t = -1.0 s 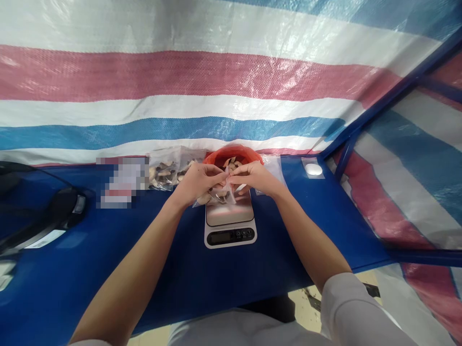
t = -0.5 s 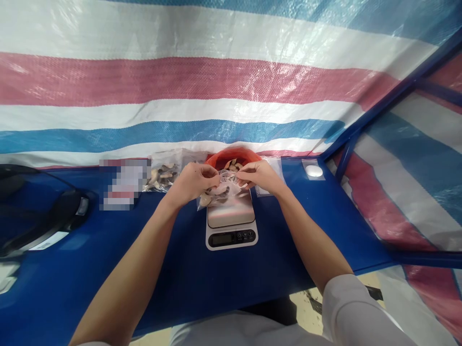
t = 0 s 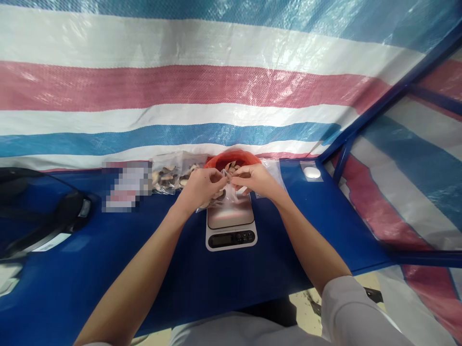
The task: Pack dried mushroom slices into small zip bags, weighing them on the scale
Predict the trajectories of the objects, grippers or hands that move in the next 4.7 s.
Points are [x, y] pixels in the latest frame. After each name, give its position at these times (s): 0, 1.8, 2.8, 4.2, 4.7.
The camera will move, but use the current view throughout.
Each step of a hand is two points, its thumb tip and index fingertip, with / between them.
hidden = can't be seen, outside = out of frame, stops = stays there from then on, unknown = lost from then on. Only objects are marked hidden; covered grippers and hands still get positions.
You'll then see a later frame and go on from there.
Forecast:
clear zip bag: [224, 192] [228, 189] [222, 170] [214, 157] [219, 156]
left hand: [230, 178]/[223, 188] [232, 191]/[231, 169] [220, 183]/[215, 173] [211, 154]/[204, 146] [213, 143]/[212, 147]
right hand: [230, 183]/[230, 184] [220, 183]/[222, 186] [240, 166]/[238, 165] [233, 160]/[230, 163] [235, 159]/[233, 162]

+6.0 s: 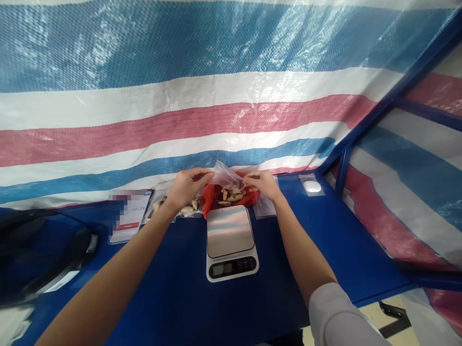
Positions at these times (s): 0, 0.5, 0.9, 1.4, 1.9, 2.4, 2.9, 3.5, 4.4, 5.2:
clear zip bag: [225, 176] [218, 177] [215, 178] [228, 207] [229, 220] [231, 226] [228, 224] [260, 208] [274, 194] [273, 195]
left hand: [214, 174]/[214, 174] [207, 172]/[205, 169] [205, 175]/[202, 176] [217, 205]/[211, 200] [209, 207]/[211, 207] [216, 216]/[216, 211] [231, 215]/[228, 213] [259, 201]/[258, 202] [277, 215]/[277, 213] [277, 214]/[274, 208]
right hand: [242, 180]/[242, 182] [235, 181]/[235, 182] [238, 177]/[237, 175] [247, 197]/[246, 191] [247, 206]/[247, 200] [245, 210]/[245, 203] [242, 208]/[240, 201] [268, 193]/[265, 186] [276, 178]/[277, 174] [268, 188]/[262, 184]

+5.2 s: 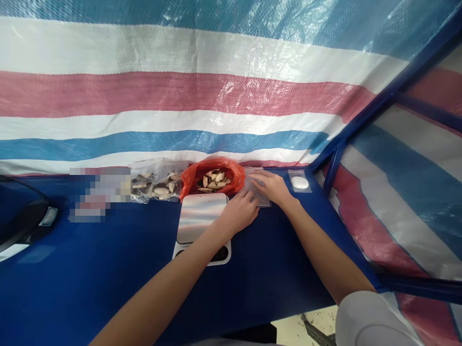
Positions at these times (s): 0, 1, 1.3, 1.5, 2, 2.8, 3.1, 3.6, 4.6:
left hand: [258, 207]/[257, 201] [239, 205]/[239, 197] [196, 210]/[201, 201] [176, 217]/[182, 204] [178, 225]/[180, 207] [177, 226]/[179, 207] [166, 215]/[171, 200] [155, 196]/[159, 177] [144, 190]/[157, 182]
right hand: [253, 180]/[248, 176] [254, 196]/[247, 190] [243, 218]/[237, 212] [239, 222]/[234, 212] [238, 223]/[233, 211] [238, 223]/[232, 212] [240, 216]/[234, 206] [236, 212]/[231, 204] [236, 213]/[231, 205]

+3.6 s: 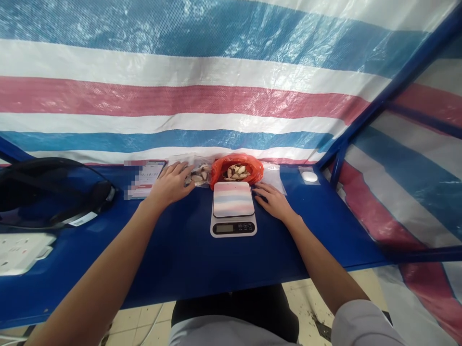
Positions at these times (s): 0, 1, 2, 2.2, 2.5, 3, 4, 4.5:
clear zip bag: [179, 171] [186, 172] [199, 176] [209, 180] [216, 182] stops
left hand: [192, 180]/[194, 166] [184, 175]/[192, 169] [203, 175]/[203, 171] [206, 180]/[204, 176] [207, 183]/[203, 180] [206, 184]/[202, 182] [224, 171]/[222, 181] [229, 169]/[226, 175]
right hand: [256, 197]/[251, 191] [256, 197]/[251, 192] [236, 186]/[228, 179] [236, 182]/[231, 174] [234, 180]/[232, 168] [233, 181]/[233, 177] [224, 174]/[222, 170] [225, 176]/[225, 177]

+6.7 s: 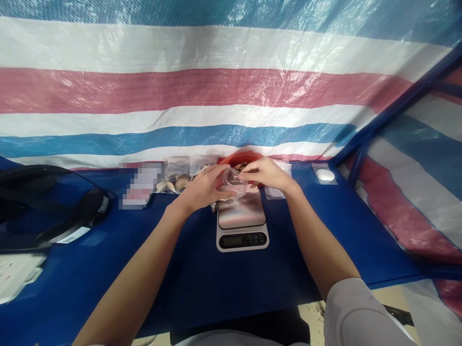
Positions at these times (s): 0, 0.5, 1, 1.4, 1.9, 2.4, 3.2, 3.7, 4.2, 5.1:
clear zip bag: [232, 187] [233, 190] [234, 189] [233, 187] [235, 166] [234, 155] [237, 149] [235, 148] [240, 143] [229, 147]
left hand: [236, 193]/[233, 168] [236, 187]/[237, 175] [235, 186]/[235, 172] [231, 192]/[227, 183] [226, 174]/[218, 172] [229, 156]/[222, 149] [239, 144]/[233, 141] [240, 132]/[235, 136] [244, 132]/[238, 135] [224, 136]/[221, 141]
right hand: [238, 178]/[239, 182] [231, 179]/[238, 186] [233, 175]/[233, 181] [239, 172]/[237, 170] [251, 153]/[249, 150] [254, 147]/[252, 146] [257, 151]/[255, 152] [253, 156]/[251, 156] [256, 152]/[255, 154] [247, 154]/[245, 156]

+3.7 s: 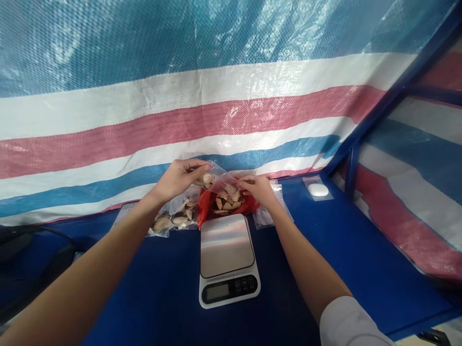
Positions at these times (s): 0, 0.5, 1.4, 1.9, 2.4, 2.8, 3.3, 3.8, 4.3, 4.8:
clear zip bag: [215, 181] [219, 175] [209, 179] [203, 179] [201, 182] [203, 184] [202, 184] [194, 189] [219, 217] [220, 233]
left hand: [213, 168]/[212, 168] [217, 167]/[215, 167] [199, 172]/[199, 175] [193, 170]/[195, 175] [189, 175]/[190, 180] [187, 179]/[189, 180] [187, 178]/[189, 180] [175, 185]/[178, 185] [191, 214]/[193, 214] [195, 223]/[198, 225]
right hand: [236, 183]/[235, 184] [238, 180]/[239, 181] [230, 183]/[229, 185] [226, 187]/[226, 188] [224, 184]/[225, 186] [227, 180]/[228, 181] [224, 184]/[226, 186] [222, 183]/[223, 182] [238, 206]/[237, 202] [240, 216]/[241, 208]

